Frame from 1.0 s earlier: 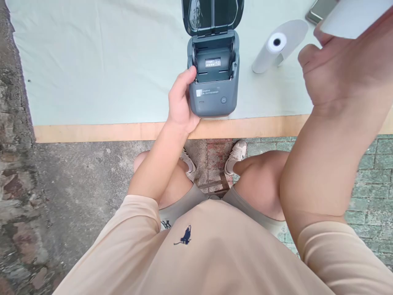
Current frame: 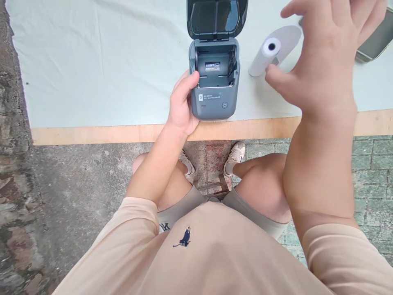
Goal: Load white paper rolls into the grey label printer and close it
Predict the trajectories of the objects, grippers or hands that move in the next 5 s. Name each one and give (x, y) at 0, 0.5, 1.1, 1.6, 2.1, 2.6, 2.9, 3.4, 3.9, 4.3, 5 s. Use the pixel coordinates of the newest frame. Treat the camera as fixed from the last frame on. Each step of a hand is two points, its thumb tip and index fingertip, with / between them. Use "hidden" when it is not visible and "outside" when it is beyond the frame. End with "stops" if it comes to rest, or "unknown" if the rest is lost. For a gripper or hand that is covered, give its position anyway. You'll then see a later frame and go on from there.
white paper roll with narrow core: (265, 57) (264, 56) (290, 19) (281, 23) (281, 21) (308, 3) (298, 12) (224, 57) (224, 54) (234, 38) (236, 32)
left hand: (196, 68)/(212, 70) (196, 67)/(213, 68) (194, 68)/(208, 71) (194, 68)/(208, 73) (194, 68)/(209, 72) (195, 70)/(211, 71) (197, 70)/(211, 71) (203, 74)/(209, 73) (205, 77)/(210, 73) (203, 72)/(210, 71) (203, 74)/(207, 70)

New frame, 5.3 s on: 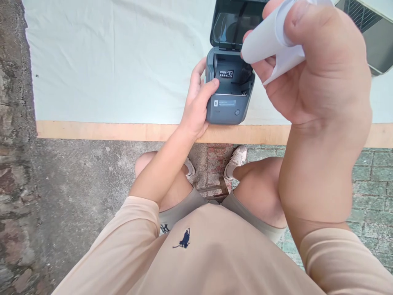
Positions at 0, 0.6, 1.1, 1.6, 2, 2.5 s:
grey label printer: (230, 78) (227, 79) (229, 82) (225, 81) (230, 85) (233, 92)
white paper roll with narrow core: (270, 34) (243, 71) (231, 76) (210, 75) (212, 82) (216, 83)
left hand: (215, 75)/(215, 61) (210, 69)/(224, 71) (212, 77)/(224, 64) (186, 64)/(217, 67) (185, 69)/(218, 72) (192, 69)/(226, 70)
right hand: (293, 7)/(279, 16) (226, 96)/(242, 55) (220, 93)/(223, 62) (216, 101)/(222, 98) (227, 94)/(218, 74) (241, 86)/(221, 81)

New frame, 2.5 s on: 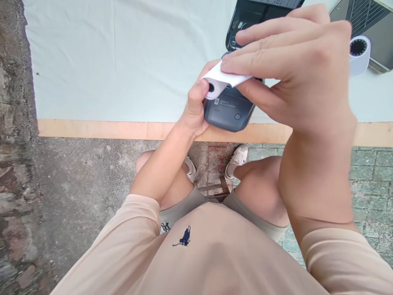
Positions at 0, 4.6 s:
grey label printer: (235, 88) (209, 57)
white paper roll with narrow core: (218, 79) (236, 103)
left hand: (193, 65)/(228, 66) (230, 95)/(225, 98)
right hand: (244, 82)/(223, 77) (266, 99)/(250, 91)

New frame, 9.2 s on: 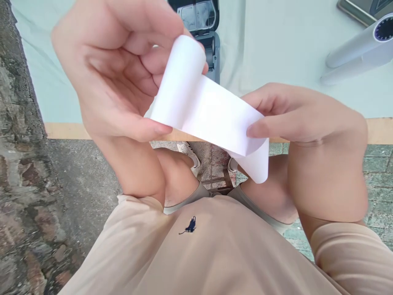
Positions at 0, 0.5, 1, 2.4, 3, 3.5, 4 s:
white paper roll with narrow core: (178, 84) (226, 126) (236, 91) (250, 43) (290, 33) hidden hidden
left hand: (114, 90)/(173, 19) (206, 162)/(255, 102) (193, 53)/outside unknown
right hand: (246, 141)/(231, 141) (234, 134)/(236, 95) (245, 94)/(247, 61) unknown

